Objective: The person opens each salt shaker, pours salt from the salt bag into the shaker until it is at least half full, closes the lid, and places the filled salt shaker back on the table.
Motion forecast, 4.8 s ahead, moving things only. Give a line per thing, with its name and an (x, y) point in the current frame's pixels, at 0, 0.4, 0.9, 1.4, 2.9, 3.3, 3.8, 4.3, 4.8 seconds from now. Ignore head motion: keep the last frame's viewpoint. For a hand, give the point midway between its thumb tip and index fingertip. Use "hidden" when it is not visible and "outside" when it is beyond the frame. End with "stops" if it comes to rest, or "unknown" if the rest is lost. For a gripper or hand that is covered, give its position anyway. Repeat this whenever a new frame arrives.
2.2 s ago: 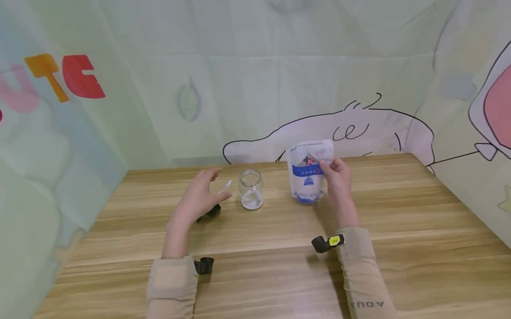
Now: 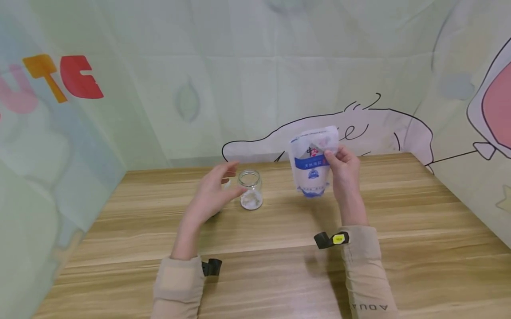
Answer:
white and blue salt bag: (312, 162) (312, 161) (312, 160) (315, 158) (313, 162) (309, 162) (307, 162) (305, 165) (302, 168)
left hand: (234, 176) (244, 178) (250, 181) (259, 184) (289, 182) (293, 178) (296, 176) (296, 180) (296, 184)
right hand: (315, 149) (316, 147) (315, 145) (317, 143) (315, 144) (312, 145) (309, 147) (304, 149) (298, 152)

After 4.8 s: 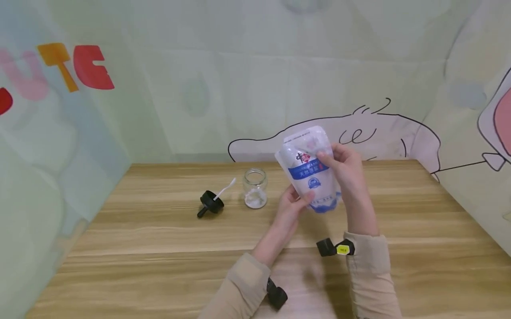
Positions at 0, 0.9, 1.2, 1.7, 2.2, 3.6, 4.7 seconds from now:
white and blue salt bag: (310, 169) (304, 170) (302, 170) (301, 170) (296, 171) (291, 173) (290, 171)
right hand: (307, 153) (301, 156) (299, 158) (298, 157) (291, 157) (285, 159) (287, 166)

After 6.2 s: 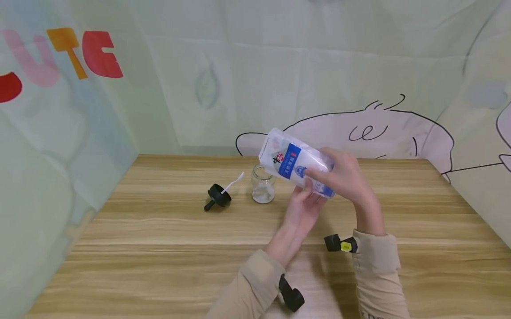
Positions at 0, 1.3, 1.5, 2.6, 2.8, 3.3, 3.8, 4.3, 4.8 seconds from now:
left hand: (301, 172) (302, 171) (302, 172) (292, 169) stops
right hand: (299, 164) (298, 164) (297, 164) (300, 162) (300, 161) (298, 154) stops

